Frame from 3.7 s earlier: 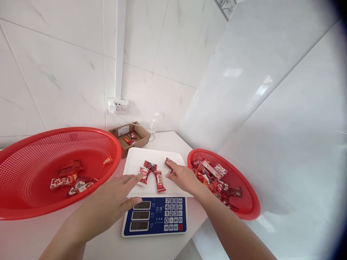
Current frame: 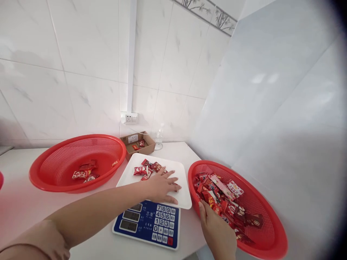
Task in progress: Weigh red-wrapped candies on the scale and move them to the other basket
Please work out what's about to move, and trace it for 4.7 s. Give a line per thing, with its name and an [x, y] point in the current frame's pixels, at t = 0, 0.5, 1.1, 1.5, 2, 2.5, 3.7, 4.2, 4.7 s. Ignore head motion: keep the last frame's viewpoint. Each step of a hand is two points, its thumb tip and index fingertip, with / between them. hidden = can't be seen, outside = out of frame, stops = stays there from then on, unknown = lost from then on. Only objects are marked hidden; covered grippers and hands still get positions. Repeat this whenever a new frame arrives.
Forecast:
red basket with a heap of candies: [237, 209] [235, 205] [233, 203] [231, 208] [229, 206] [229, 203] stops
red perforated plastic basket: [79, 162] [79, 162] [79, 162] [79, 162] [79, 162] [79, 162] hidden [4, 181] [4, 181]
red perforated plastic basket: [1, 181] [1, 181] [1, 181] [1, 181] [1, 181] [1, 181] [1, 181] [47, 169] [70, 163]
left hand: [178, 202]/[180, 187] [163, 184]/[163, 169] [116, 178]/[119, 160] [83, 200]/[85, 180] [88, 189]/[89, 174] [94, 183]/[96, 171] unknown

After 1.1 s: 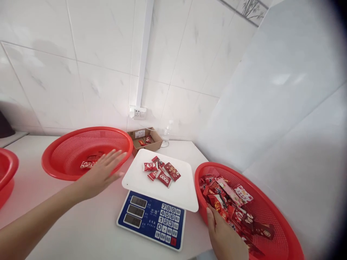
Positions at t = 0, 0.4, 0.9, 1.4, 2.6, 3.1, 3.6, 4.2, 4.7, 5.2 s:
red perforated plastic basket: [87, 152] [87, 152] [87, 152] [87, 152] hidden [15, 167] stops
red perforated plastic basket: [6, 173] [6, 173] [6, 173] [6, 173] [6, 173] [56, 160] [79, 153] stops
red and white candy packet: [150, 167] [150, 167] [150, 167] [150, 167] [150, 167] [150, 167] [150, 167] [140, 157] [69, 154] [69, 154]
dark red Coco candy packet: [165, 179] [165, 179] [165, 179] [165, 179] [165, 179] [165, 179] [165, 179] [165, 179] [165, 179] [151, 170]
left hand: [123, 172]/[126, 154] [90, 192]/[92, 171] [95, 181]/[96, 166] [101, 176]/[103, 163] unknown

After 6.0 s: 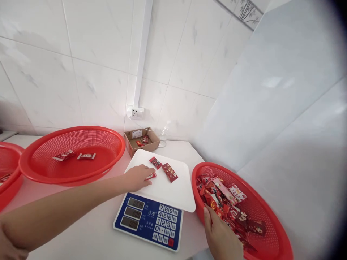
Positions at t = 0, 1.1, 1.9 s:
small dark red candy packet: [156, 162] [160, 168] [156, 161]
left hand: [152, 181]/[153, 172] [161, 174]/[160, 168] [157, 168]/[157, 163]

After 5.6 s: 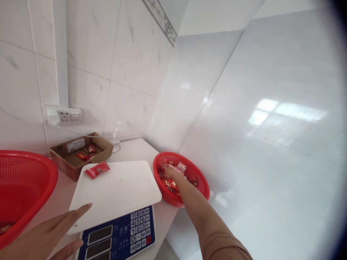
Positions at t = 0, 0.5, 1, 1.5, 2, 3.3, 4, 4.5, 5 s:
small bright red packet: [97, 170] [97, 170] [97, 170] [97, 170] [94, 181] [102, 194] stops
long red packet with gold lettering: hidden hidden [149, 166] [122, 192] stops
red packet with black character: hidden [165, 166] [147, 150] [120, 154] [100, 175] [120, 194] [172, 180] [181, 188] [181, 185]

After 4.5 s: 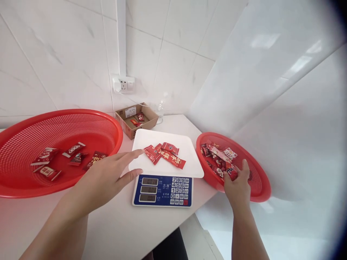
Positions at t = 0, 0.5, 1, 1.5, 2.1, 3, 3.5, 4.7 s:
red packet with black character: [231, 173] [233, 170] [166, 161] [168, 167] [168, 167] [170, 158] [171, 158] [167, 162]
left hand: [140, 167]/[141, 151] [140, 170]/[143, 152] [141, 174]/[145, 155] [138, 170]/[141, 151] [140, 171]/[143, 153] unknown
right hand: [225, 171]/[244, 161] [226, 169]/[234, 161] [172, 169]/[164, 156] [211, 168]/[212, 161] [199, 169]/[201, 160] [170, 162]/[168, 155] [167, 160]/[167, 154] [214, 169]/[214, 168]

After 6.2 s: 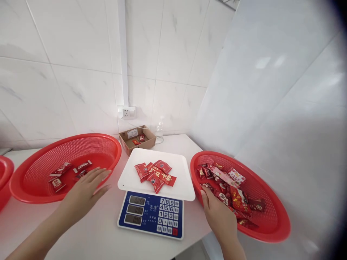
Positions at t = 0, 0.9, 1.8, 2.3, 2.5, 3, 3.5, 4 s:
red basket with a heap of candies: [240, 196] [240, 198] [233, 195] stops
red packet with black character: [156, 181] [158, 184] [156, 196] [152, 200] [151, 198] [159, 180] stops
left hand: [108, 185]/[110, 173] [154, 184]/[159, 180] [155, 193]/[156, 198] [143, 182]/[149, 174] [144, 180]/[149, 171] [135, 180]/[139, 172] [146, 180]/[150, 171] [155, 166]/[154, 161]
right hand: [204, 192]/[202, 188] [202, 193]/[202, 189] [163, 191]/[165, 206] [158, 191]/[160, 208] [158, 191]/[158, 207] [166, 181]/[167, 189] [168, 189]/[166, 180] [179, 186]/[179, 180]

